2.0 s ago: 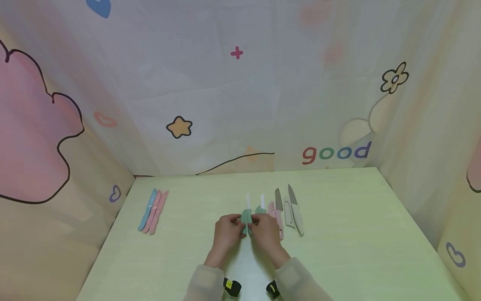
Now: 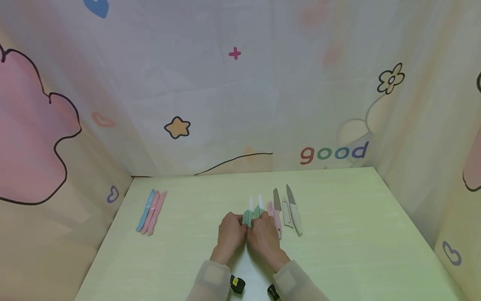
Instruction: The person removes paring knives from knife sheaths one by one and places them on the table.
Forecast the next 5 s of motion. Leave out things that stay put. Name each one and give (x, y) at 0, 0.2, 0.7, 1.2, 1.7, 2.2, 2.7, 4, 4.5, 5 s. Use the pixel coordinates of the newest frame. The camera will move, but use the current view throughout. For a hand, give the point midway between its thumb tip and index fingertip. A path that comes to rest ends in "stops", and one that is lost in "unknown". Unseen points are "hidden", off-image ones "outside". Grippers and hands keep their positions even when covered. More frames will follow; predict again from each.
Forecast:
left hand: (246, 222) (246, 222) (246, 222) (241, 221) (234, 217) (221, 218) (210, 220) (176, 217) (175, 217) (176, 222)
right hand: (251, 223) (251, 223) (251, 222) (249, 219) (239, 220) (226, 221) (219, 219) (187, 215) (186, 214) (182, 218)

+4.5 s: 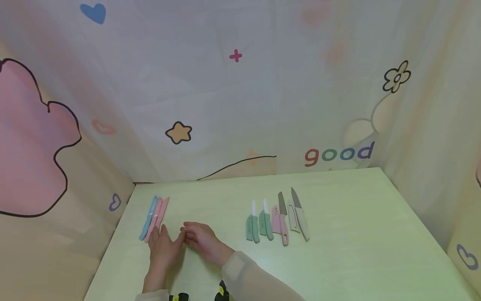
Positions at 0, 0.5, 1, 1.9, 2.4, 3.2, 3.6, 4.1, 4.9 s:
pink paring knife with white blade: (158, 223) (164, 226) (171, 231) (172, 233) (173, 236) (181, 239) (183, 239) (186, 238) (196, 240)
pink knife sheath: (165, 207) (168, 210) (175, 216) (174, 217) (174, 219) (182, 218) (184, 218) (187, 217) (196, 218)
left hand: (178, 224) (179, 229) (181, 234) (171, 226) (177, 229) (186, 230) (188, 230) (192, 229) (199, 232)
right hand: (190, 221) (186, 225) (183, 228) (182, 229) (184, 230) (190, 231) (190, 232) (192, 232) (199, 233)

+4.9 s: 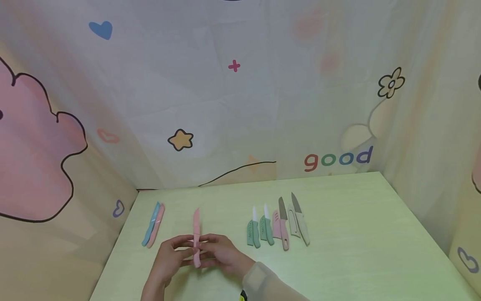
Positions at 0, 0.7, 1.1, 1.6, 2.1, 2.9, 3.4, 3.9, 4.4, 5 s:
pink paring knife with white blade: (197, 244) (208, 245) (215, 246) (223, 245) (230, 245) (240, 246) (248, 247) (253, 248) (257, 248) (259, 249)
pink knife sheath: (197, 222) (207, 222) (214, 223) (222, 222) (229, 221) (238, 221) (247, 222) (252, 224) (256, 224) (258, 225)
left hand: (201, 236) (211, 239) (219, 239) (226, 238) (232, 238) (240, 231) (247, 226) (252, 221) (255, 219) (257, 219)
right hand: (200, 237) (211, 239) (218, 239) (225, 239) (231, 240) (241, 239) (248, 239) (253, 240) (256, 243) (258, 243)

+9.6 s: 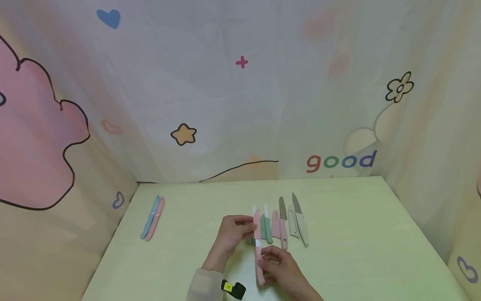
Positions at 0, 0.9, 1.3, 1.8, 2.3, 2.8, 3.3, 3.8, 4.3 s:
pink paring knife with white blade: (259, 253) (259, 256) (258, 258) (256, 264) (260, 264) (262, 259) (262, 254) (262, 250) (262, 246)
pink knife sheath: (256, 224) (256, 221) (255, 219) (252, 217) (251, 221) (250, 230) (253, 240) (254, 244) (256, 248)
left hand: (256, 219) (256, 215) (254, 213) (252, 212) (251, 215) (251, 224) (253, 233) (254, 237) (256, 241)
right hand: (258, 251) (259, 254) (258, 256) (257, 261) (260, 262) (261, 258) (262, 252) (262, 248) (263, 244)

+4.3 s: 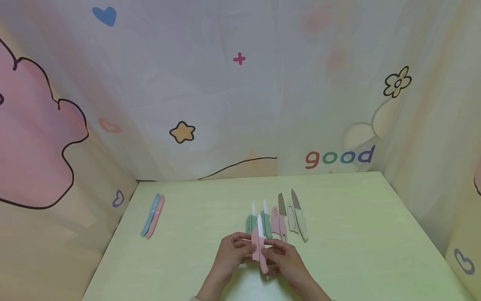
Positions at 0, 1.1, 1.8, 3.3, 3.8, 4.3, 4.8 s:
pink paring knife with white blade: (262, 242) (260, 239) (257, 237) (244, 223) (243, 220) stops
pink knife sheath: (256, 244) (254, 249) (251, 247) (239, 231) (236, 229) stops
left hand: (255, 237) (256, 241) (253, 238) (240, 225) (237, 223) stops
right hand: (262, 240) (259, 241) (257, 243) (245, 228) (244, 225) stops

